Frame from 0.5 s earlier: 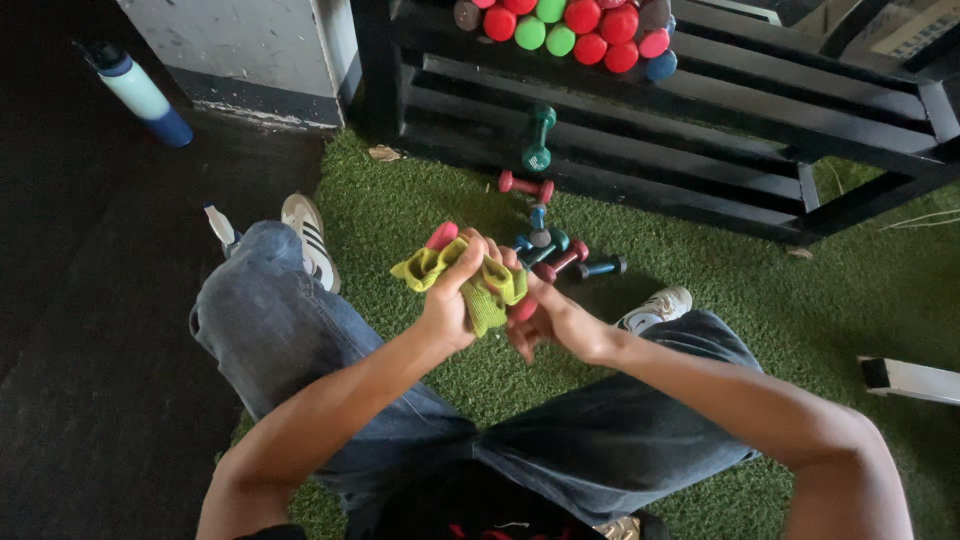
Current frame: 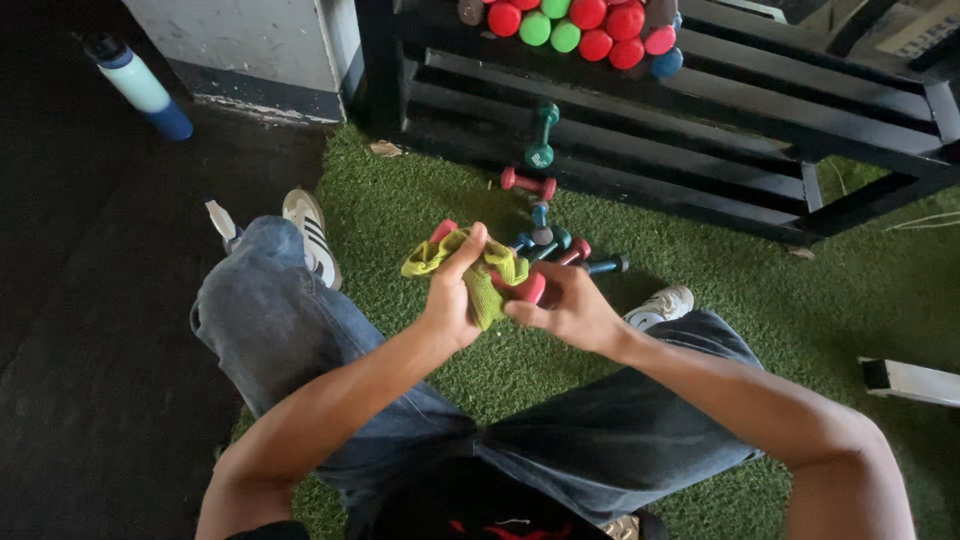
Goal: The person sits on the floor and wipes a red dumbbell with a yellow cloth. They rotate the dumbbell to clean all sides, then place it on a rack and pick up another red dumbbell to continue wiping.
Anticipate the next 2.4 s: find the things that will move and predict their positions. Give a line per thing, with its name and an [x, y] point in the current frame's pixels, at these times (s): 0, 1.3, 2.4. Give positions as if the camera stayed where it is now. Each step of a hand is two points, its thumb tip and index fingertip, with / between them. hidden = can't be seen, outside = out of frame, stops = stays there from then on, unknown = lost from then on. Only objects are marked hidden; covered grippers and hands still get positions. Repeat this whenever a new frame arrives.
red dumbbell: [486, 264] [550, 277] [537, 283]
left hand: [480, 234]/[487, 253] [532, 282]/[532, 246] [511, 275]/[503, 265]
right hand: [501, 321]/[522, 313] [574, 289]/[565, 288] [547, 315]/[560, 284]

